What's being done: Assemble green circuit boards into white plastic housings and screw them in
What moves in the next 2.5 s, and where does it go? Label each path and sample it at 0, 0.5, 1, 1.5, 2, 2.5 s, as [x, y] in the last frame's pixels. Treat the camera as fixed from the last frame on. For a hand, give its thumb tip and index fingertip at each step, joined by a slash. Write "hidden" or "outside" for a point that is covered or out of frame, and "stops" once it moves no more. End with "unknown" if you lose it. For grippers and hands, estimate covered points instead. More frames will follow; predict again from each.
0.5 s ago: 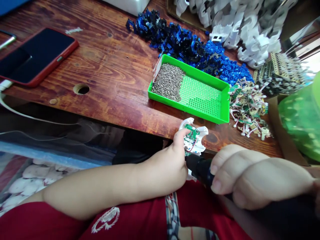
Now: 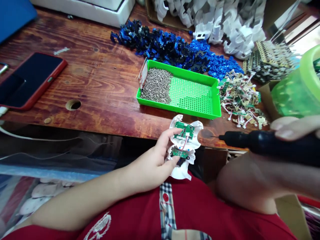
black electric screwdriver: [267, 142] [302, 94] stops
left hand: [180, 157]/[182, 129] [180, 157]/[171, 120] [175, 159]/[176, 131] [171, 160]/[177, 136] [172, 162]/[179, 140] [169, 163]/[179, 146]

